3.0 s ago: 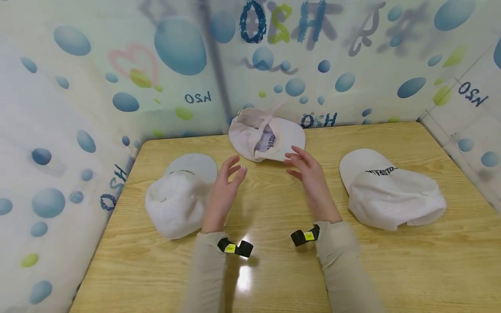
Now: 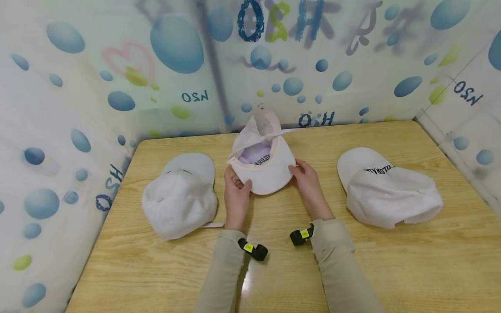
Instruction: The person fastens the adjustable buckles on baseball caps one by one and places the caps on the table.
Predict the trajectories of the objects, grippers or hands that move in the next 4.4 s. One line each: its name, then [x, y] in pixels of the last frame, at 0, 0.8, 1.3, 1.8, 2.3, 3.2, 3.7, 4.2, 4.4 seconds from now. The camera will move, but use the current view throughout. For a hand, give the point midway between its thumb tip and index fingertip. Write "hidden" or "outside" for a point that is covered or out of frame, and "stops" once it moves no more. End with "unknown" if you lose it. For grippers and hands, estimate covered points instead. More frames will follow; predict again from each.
pale pink baseball cap: [261, 154] [268, 162] [271, 156] [271, 139] [269, 140] [275, 148] [269, 155] [269, 148] [268, 145]
left hand: [237, 173] [241, 177] [241, 174] [237, 163] [228, 166] [234, 160] [232, 161] [233, 159] [238, 160]
right hand: [287, 162] [293, 160] [295, 153] [293, 154] [290, 158] unknown

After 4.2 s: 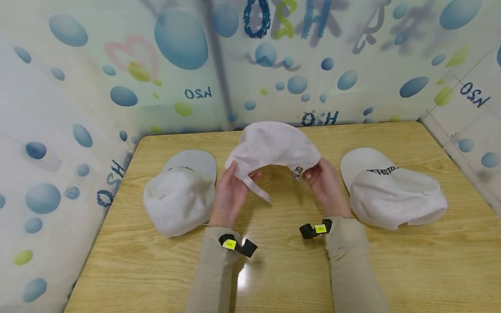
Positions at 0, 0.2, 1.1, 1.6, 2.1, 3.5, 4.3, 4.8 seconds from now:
pale pink baseball cap: [273, 147] [273, 144] [271, 146] [274, 146] [270, 141] [260, 144] [256, 143] [256, 137]
left hand: [236, 158] [242, 158] [272, 179] [275, 179] [252, 166] [285, 203] [271, 177] [255, 159]
right hand: [306, 157] [309, 158] [299, 157] [302, 158] [303, 156] [284, 159] [288, 156] [288, 156]

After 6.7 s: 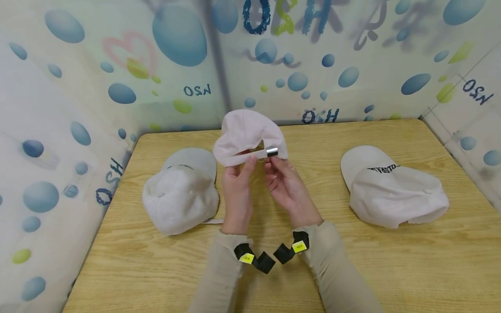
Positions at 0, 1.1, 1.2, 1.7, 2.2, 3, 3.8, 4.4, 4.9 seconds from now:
left hand: [247, 152] [252, 155] [252, 156] [248, 155] [244, 151] [252, 160] [255, 158] [242, 151] [243, 152]

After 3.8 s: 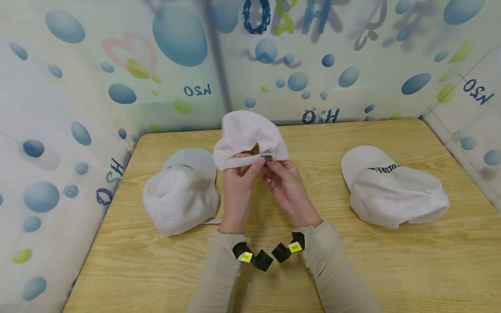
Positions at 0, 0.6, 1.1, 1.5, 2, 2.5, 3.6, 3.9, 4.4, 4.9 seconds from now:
left hand: [255, 158] [242, 151] [243, 152] [247, 153] [248, 155] [251, 157] [256, 158] [253, 157] stops

